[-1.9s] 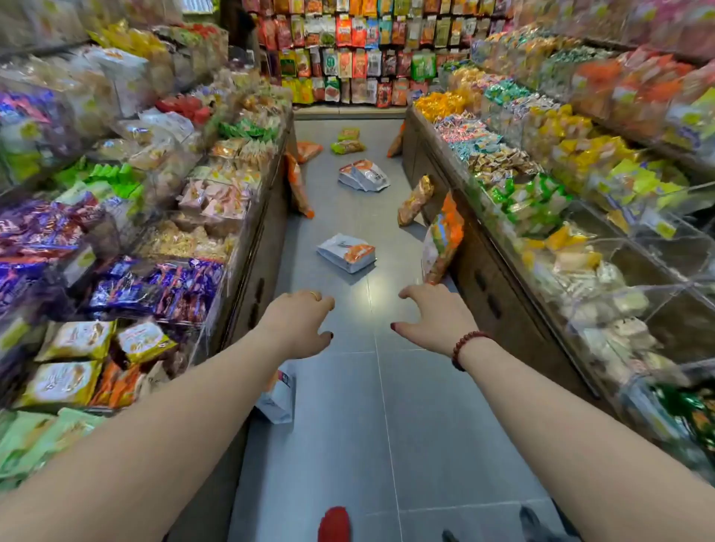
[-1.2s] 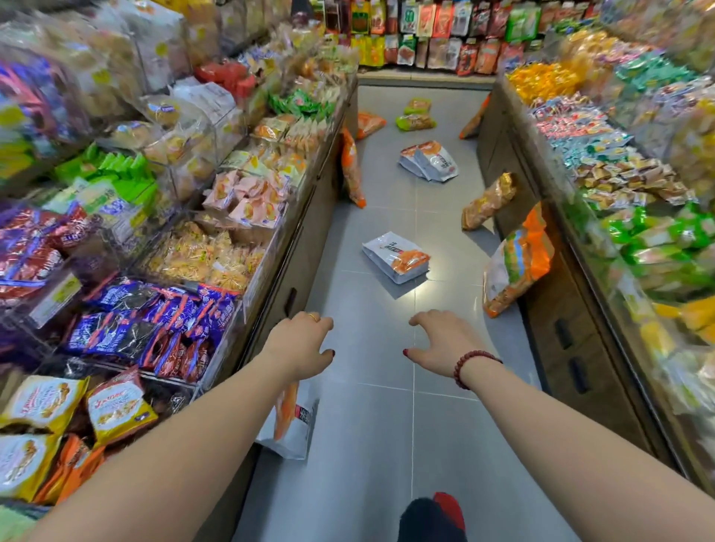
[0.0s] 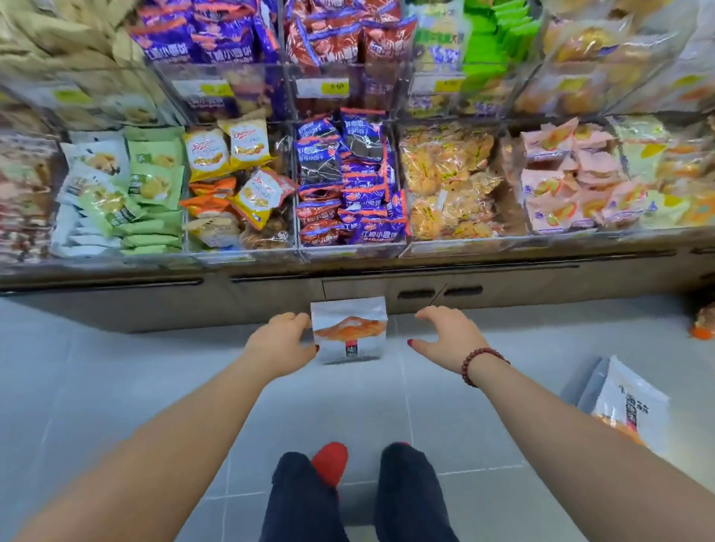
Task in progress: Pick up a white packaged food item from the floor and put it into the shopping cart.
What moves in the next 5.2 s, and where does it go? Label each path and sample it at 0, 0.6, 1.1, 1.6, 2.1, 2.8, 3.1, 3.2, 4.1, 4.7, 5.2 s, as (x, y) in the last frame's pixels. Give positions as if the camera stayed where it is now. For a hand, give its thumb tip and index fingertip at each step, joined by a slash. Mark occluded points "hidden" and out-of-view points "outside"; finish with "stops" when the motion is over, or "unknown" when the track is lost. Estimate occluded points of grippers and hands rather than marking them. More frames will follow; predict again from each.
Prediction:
white spicy strip snack bag: (350, 331) (350, 331) (347, 326) (340, 348) (250, 365) outside hidden hidden hidden outside outside
left hand: (317, 343)/(309, 323) (329, 352)/(307, 345) (320, 329)/(319, 340) (296, 342)/(300, 353) (126, 377)/(148, 398) unknown
right hand: (408, 337)/(416, 312) (391, 339)/(397, 332) (380, 322)/(383, 330) (372, 321)/(385, 330) (287, 290)/(305, 307) unknown

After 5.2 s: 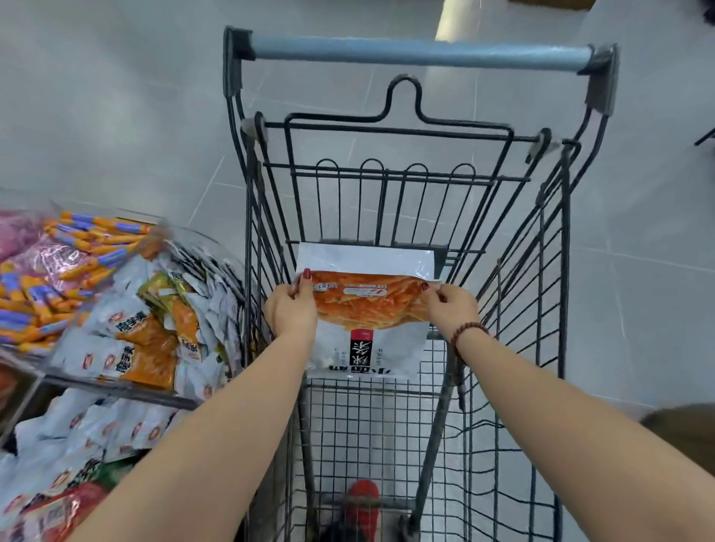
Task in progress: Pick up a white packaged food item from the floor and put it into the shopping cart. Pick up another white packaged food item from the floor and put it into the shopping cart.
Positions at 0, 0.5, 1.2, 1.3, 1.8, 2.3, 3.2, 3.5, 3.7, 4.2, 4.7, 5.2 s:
white spicy strip snack bag: (364, 315) (364, 314) (355, 276) stops
left hand: (302, 276)/(304, 296) (306, 282)/(298, 285) (595, 335)/(603, 276) outside unknown
right hand: (428, 288)/(429, 304) (427, 293)/(434, 293) (688, 379)/outside outside unknown

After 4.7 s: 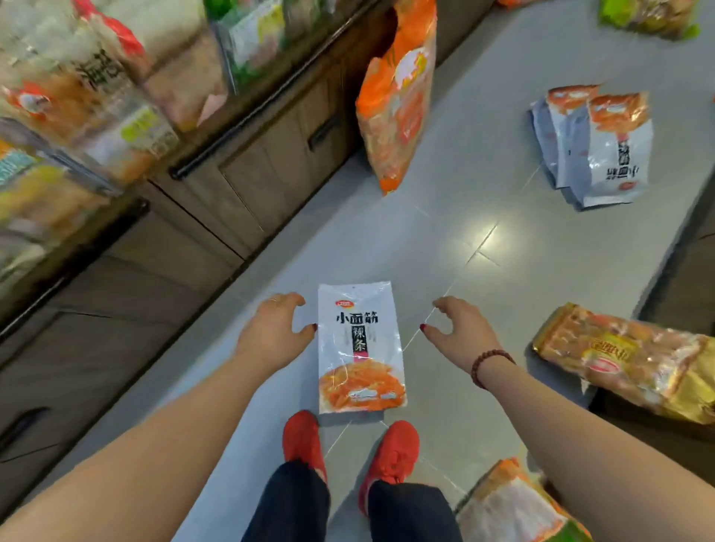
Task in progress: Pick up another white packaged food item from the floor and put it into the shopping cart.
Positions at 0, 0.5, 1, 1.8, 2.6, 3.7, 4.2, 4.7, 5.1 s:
white spicy strip snack bag: (360, 346) (360, 346) (360, 349) (352, 231) hidden hidden hidden hidden hidden
left hand: (314, 324)/(301, 299) (333, 345)/(315, 332) (323, 341)/(321, 346) (275, 222)/(272, 234) unknown
right hand: (423, 326)/(433, 302) (395, 340)/(404, 331) (398, 339)/(402, 348) (430, 210)/(443, 233) unknown

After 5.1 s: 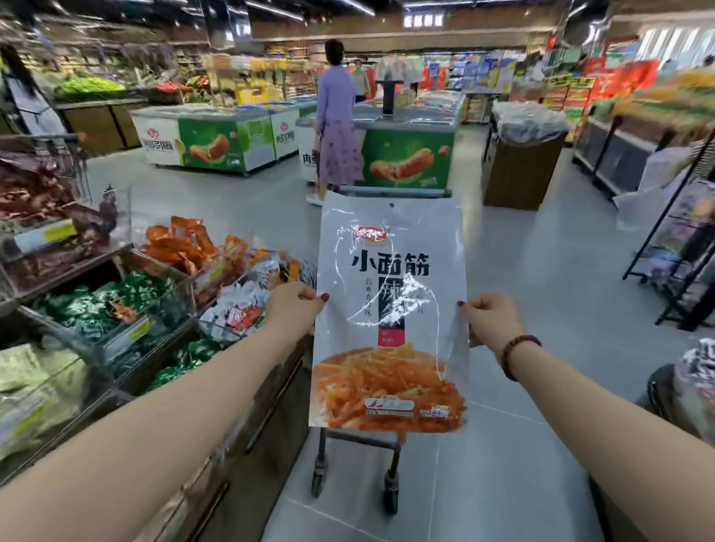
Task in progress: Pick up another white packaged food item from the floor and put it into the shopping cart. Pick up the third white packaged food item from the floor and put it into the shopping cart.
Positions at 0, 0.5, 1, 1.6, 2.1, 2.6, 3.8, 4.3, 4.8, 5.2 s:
white spicy strip snack bag: (390, 313) (372, 266) (372, 262) (368, 292) (367, 308) (367, 301) hidden hidden hidden hidden
left hand: (326, 292)/(317, 306) (328, 258)/(324, 269) (334, 262)/(336, 266) (337, 295)/(337, 297) (336, 309)/(336, 314) (349, 299)/(338, 287) outside unknown
right hand: (461, 305)/(468, 314) (419, 261)/(422, 269) (408, 265)/(408, 269) (399, 300)/(399, 302) (394, 318)/(395, 320) (396, 305)/(402, 308) outside unknown

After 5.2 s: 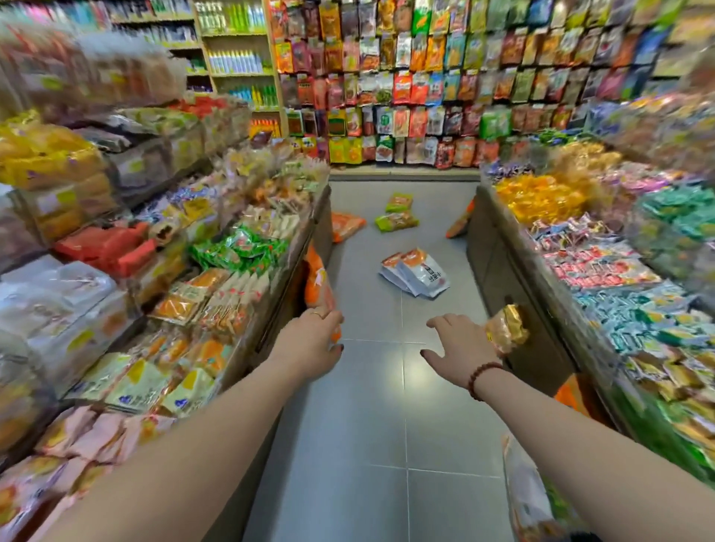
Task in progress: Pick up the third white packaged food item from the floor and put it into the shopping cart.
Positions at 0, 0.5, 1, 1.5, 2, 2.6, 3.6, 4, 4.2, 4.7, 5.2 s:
white spicy strip snack bag: (423, 272) (423, 272) (423, 272) (423, 272) (423, 272) (423, 272) (422, 269) (416, 254) (412, 232) (398, 166) (382, 115)
left hand: (341, 341)/(341, 314) (419, 266)/(421, 253) (428, 223)/(430, 216) (433, 195)/(435, 190) (428, 185)/(429, 184) (421, 204)/(416, 207) (412, 272)/(413, 271) (406, 256)/(408, 260) (398, 233)/(401, 235) (378, 160)/(381, 167) (362, 102)/(368, 108)
right hand: (420, 345)/(427, 319) (470, 282)/(477, 270) (466, 232)/(476, 224) (468, 198)/(475, 195) (457, 185)/(462, 182) (448, 200)/(450, 202) (430, 259)/(432, 262) (431, 246)/(432, 245) (426, 224)/(428, 225) (410, 156)/(412, 158) (385, 106)/(391, 108)

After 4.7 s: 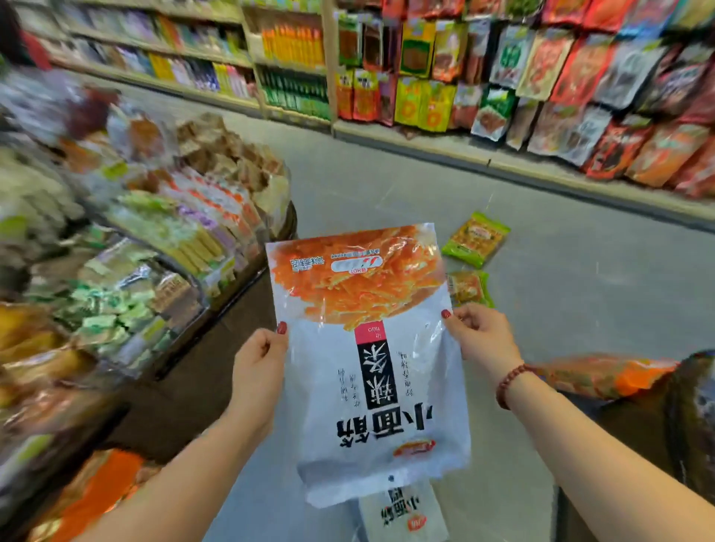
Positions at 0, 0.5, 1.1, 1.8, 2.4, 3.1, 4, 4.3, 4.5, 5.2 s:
white spicy strip snack bag: (369, 358) (142, 220) hidden hidden hidden hidden hidden hidden hidden hidden
left hand: (283, 324)/(285, 356) outside unknown
right hand: (443, 310)/(448, 323) (290, 110)/(315, 136) unknown

